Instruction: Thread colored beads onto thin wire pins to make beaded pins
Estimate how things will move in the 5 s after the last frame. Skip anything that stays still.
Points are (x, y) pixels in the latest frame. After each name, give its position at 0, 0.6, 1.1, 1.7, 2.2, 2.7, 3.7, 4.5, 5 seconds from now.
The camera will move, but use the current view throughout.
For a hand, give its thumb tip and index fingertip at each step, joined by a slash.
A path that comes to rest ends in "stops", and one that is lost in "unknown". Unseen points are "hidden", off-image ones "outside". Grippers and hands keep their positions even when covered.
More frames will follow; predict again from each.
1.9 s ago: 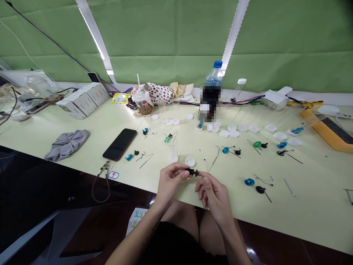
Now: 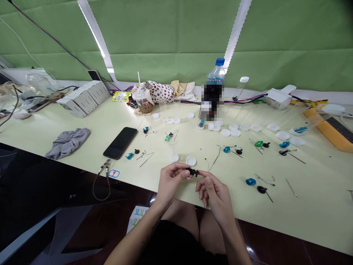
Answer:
right hand: (205, 177)/(196, 172) (204, 178)/(194, 178) (205, 178)/(194, 179) (206, 179)/(195, 180) (207, 179)/(197, 170) stops

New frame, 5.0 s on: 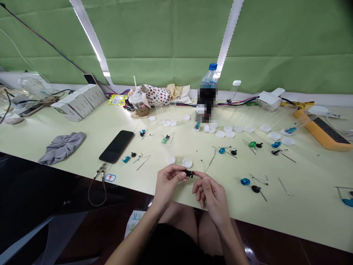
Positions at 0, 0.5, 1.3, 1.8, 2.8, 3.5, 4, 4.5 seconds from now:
left hand: (187, 173)/(186, 169) (187, 173)/(186, 169) (187, 173)/(186, 169) (188, 173)/(186, 169) (188, 174)/(187, 169) (188, 174)/(187, 169) (190, 177)/(189, 173) (190, 184)/(194, 178)
right hand: (203, 177)/(193, 172) (204, 177)/(193, 172) (205, 176)/(194, 171) (206, 177)/(194, 171) (205, 177)/(194, 171) (205, 177)/(194, 172) (194, 179)/(192, 181) (195, 180)/(190, 186)

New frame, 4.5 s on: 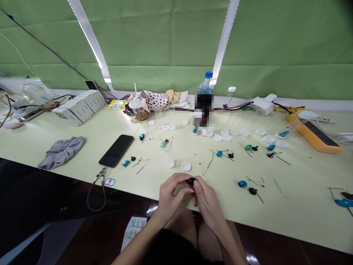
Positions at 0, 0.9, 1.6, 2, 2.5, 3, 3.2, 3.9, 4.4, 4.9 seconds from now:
black spool-shaped bead piece: (190, 181) (184, 177) stops
straight metal pin: (211, 158) (211, 158) (198, 145) (196, 148) (197, 149) (197, 149) (197, 150) (198, 156) (197, 156) (197, 165)
left hand: (189, 187)/(193, 181) (186, 182)/(189, 175) (186, 182)/(189, 176) (186, 181)/(191, 177) (185, 181)/(191, 177) (185, 181)/(191, 177) (185, 181)/(191, 177) (185, 181)/(191, 177) (186, 181)/(191, 176) (186, 181)/(187, 173)
right hand: (194, 182)/(189, 189) (219, 150)/(217, 152) (206, 142)/(203, 143) (196, 144)/(193, 147) (195, 145)/(192, 147) (196, 146)/(193, 148) (196, 147)/(194, 149) (204, 152)/(202, 157) (202, 155)/(202, 159) (202, 164)/(202, 168)

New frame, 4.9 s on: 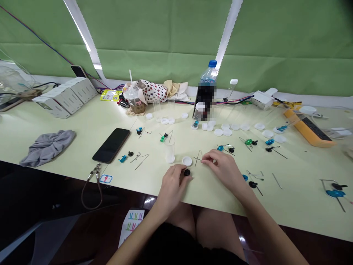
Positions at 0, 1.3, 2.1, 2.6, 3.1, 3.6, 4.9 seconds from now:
straight metal pin: (199, 160) (212, 170) stops
bent wire with small bead tip: (197, 157) hidden hidden (207, 156) (196, 155) (198, 167) (198, 167)
left hand: (188, 176)/(189, 169) (198, 148)/(202, 151) (198, 146)/(203, 146) (202, 146)/(205, 150) (187, 156)/(196, 156) (189, 168)/(196, 170) (190, 168)/(197, 170)
right hand: (204, 159)/(204, 163) (216, 174)/(214, 176) stops

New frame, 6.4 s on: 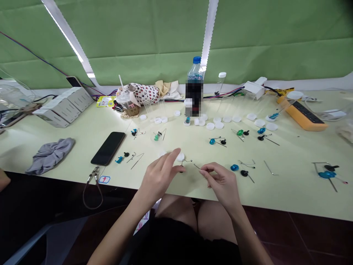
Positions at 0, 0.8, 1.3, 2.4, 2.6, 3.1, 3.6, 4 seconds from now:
straight metal pin: (197, 167) (193, 172) (194, 172) (190, 173) stops
bent wire with small bead tip: (185, 161) (178, 159) stops
left hand: (179, 166)/(182, 155) (183, 170)/(180, 161) (183, 169)/(183, 163) (184, 172)/(186, 168) (182, 171)/(186, 167) (181, 172)/(186, 168) (185, 173)/(189, 172) (187, 172)/(191, 174)
right hand: (202, 170)/(201, 173) (197, 175)/(197, 179) (198, 173)/(197, 177) (196, 175)/(193, 177) (198, 176)/(192, 176) (197, 176)/(192, 174) (194, 173)/(192, 176) (193, 172)/(193, 179)

